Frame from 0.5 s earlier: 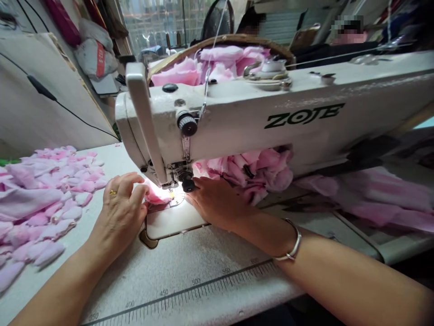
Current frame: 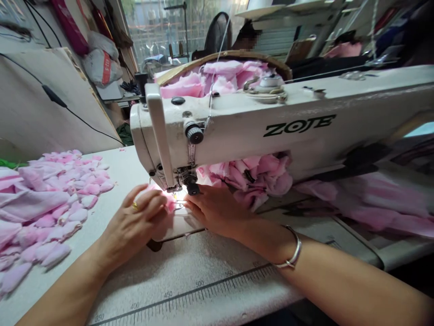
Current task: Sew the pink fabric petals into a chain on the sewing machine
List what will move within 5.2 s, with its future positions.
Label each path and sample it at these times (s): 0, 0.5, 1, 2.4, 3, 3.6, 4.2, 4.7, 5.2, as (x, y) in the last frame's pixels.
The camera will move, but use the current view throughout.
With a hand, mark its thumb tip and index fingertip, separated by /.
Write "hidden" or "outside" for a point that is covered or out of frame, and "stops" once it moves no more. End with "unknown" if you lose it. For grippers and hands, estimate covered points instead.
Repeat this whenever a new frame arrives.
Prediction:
pink fabric petal piece: (160, 198) (167, 204) (171, 204) (169, 202) (170, 201) (170, 200) (172, 200) (170, 200) (168, 202)
left hand: (164, 212)/(170, 211) (163, 210)/(165, 209) (165, 209)/(175, 211) (169, 217)/(181, 215) (171, 213)/(181, 209) (173, 214)/(179, 209) (172, 202)/(171, 203) (175, 215)/(180, 210) (174, 214)/(177, 208)
right hand: (188, 203)/(188, 204) (194, 201)/(196, 203) (196, 203)/(194, 206) (195, 211)/(193, 213) (191, 206)/(194, 209) (194, 203)/(194, 206) (192, 199)/(193, 204) (197, 202)/(197, 207) (197, 198)/(196, 204)

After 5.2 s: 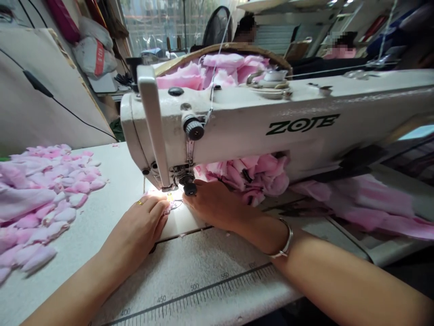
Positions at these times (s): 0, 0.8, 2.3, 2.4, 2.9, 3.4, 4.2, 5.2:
pink fabric petal piece: (163, 201) (164, 203) (163, 202) (163, 203) (156, 194) (156, 191) (161, 201) (132, 191)
left hand: (169, 214)/(172, 208) (167, 217)/(174, 209) (159, 219)/(172, 209) (160, 220)/(172, 211) (161, 214)/(171, 205) (162, 211)/(169, 207) (157, 203)/(166, 203) (132, 181)/(130, 181)

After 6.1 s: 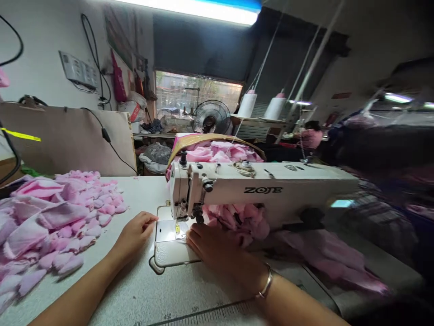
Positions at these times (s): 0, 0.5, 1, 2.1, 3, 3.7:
pink fabric petal piece: (153, 221) (156, 230) (153, 235) (179, 268) (167, 265) (169, 253)
metal tweezers: hidden hidden hidden (197, 251) (182, 282) (185, 286)
left hand: (155, 223)/(159, 223) (158, 229)/(163, 227) (157, 234)/(164, 232) (178, 259)/(180, 259) (173, 254)/(171, 250) (176, 236)/(167, 238)
right hand: (198, 241)/(195, 241) (208, 224)/(210, 219) (210, 238)/(209, 235) (185, 254)/(190, 256) (191, 277)/(179, 264) (194, 275)/(181, 264)

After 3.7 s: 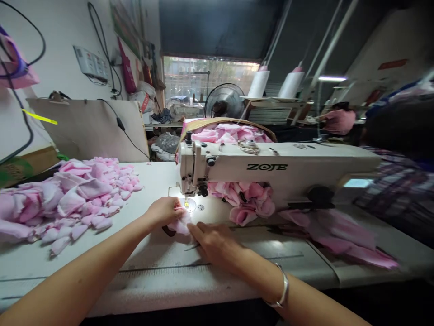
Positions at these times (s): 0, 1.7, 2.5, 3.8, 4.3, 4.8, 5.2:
pink fabric petal piece: hidden (112, 201) (165, 275) (169, 200) (180, 211) stops
metal tweezers: (194, 246) (198, 234) (185, 253) (200, 237) (195, 243) (192, 247) (195, 230)
left hand: (186, 210)/(179, 212) (93, 213)/(91, 212) (169, 263)/(175, 255) (169, 203)/(172, 201) (180, 218)/(183, 221) (181, 222)/(186, 219) (184, 220)/(190, 217)
right hand: (202, 239)/(191, 231) (182, 231)/(177, 228) (174, 257)/(172, 262) (206, 228)/(189, 219) (204, 234)/(189, 226) (204, 240)/(193, 232) (202, 228)/(195, 222)

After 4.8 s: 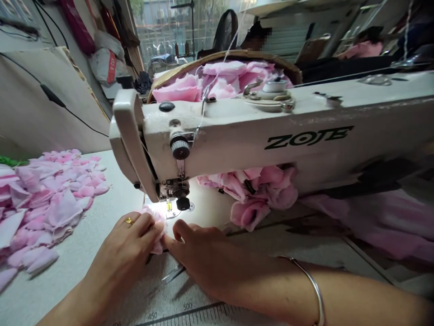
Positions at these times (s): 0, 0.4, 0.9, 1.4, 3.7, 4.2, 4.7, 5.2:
pink fabric petal piece: (157, 233) (157, 233) (156, 237) (155, 238) hidden (149, 228) (153, 228) (157, 236)
pink fabric petal piece: (155, 221) (153, 220) (154, 224) (153, 225) (164, 213) (150, 214) (152, 215) (149, 204)
small folded pink fabric bud: hidden hidden hidden hidden hidden hidden (69, 256) (163, 234)
metal tweezers: (174, 273) (177, 249) (188, 216) (197, 212) hidden (200, 230) (192, 234) (183, 238)
left hand: (157, 238)/(164, 231) (157, 238)/(169, 228) (158, 241)/(167, 232) (158, 242)/(169, 236) (163, 218)/(166, 221) (57, 247)/(68, 242) (72, 255)/(78, 252) (165, 237)/(165, 233)
right hand: (193, 256)/(176, 248) (187, 245)/(176, 235) (194, 226)/(182, 223) (185, 226)/(181, 231) unknown

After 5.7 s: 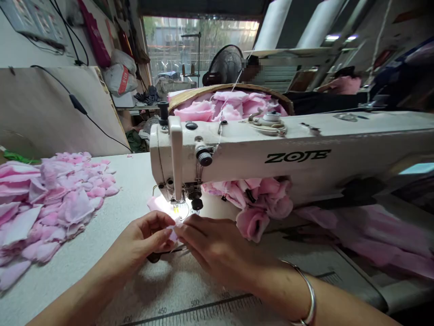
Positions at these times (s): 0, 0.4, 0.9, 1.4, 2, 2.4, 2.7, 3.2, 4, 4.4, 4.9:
pink fabric petal piece: (160, 206) (160, 206) (160, 206) (160, 206) (165, 211) (165, 211) (166, 214) stops
small folded pink fabric bud: (174, 233) (169, 219) (172, 221) (173, 221) (186, 220) (185, 219) (180, 218) (176, 217) (176, 218) hidden hidden
metal tweezers: (184, 246) (185, 222) (195, 224) (196, 225) (206, 214) (203, 214) (198, 213) (189, 214) (185, 215) stops
left hand: (175, 226)/(175, 225) (168, 218)/(170, 215) (169, 222)/(173, 218) (170, 222)/(173, 218) (174, 219)/(168, 223) (167, 220)/(168, 222) (169, 220)/(168, 222) (167, 221)/(171, 222) (168, 230)/(177, 222) (168, 231)/(177, 221) (169, 233)/(176, 227)
right hand: (188, 240)/(177, 235) (189, 224)/(175, 219) (190, 226)/(181, 224) (189, 226)/(178, 225) (202, 217)/(199, 220) (201, 216)/(199, 219) (194, 216)/(195, 221) (190, 212)/(194, 215) (190, 213)/(190, 215) (191, 213)/(193, 217) (198, 215)/(198, 221)

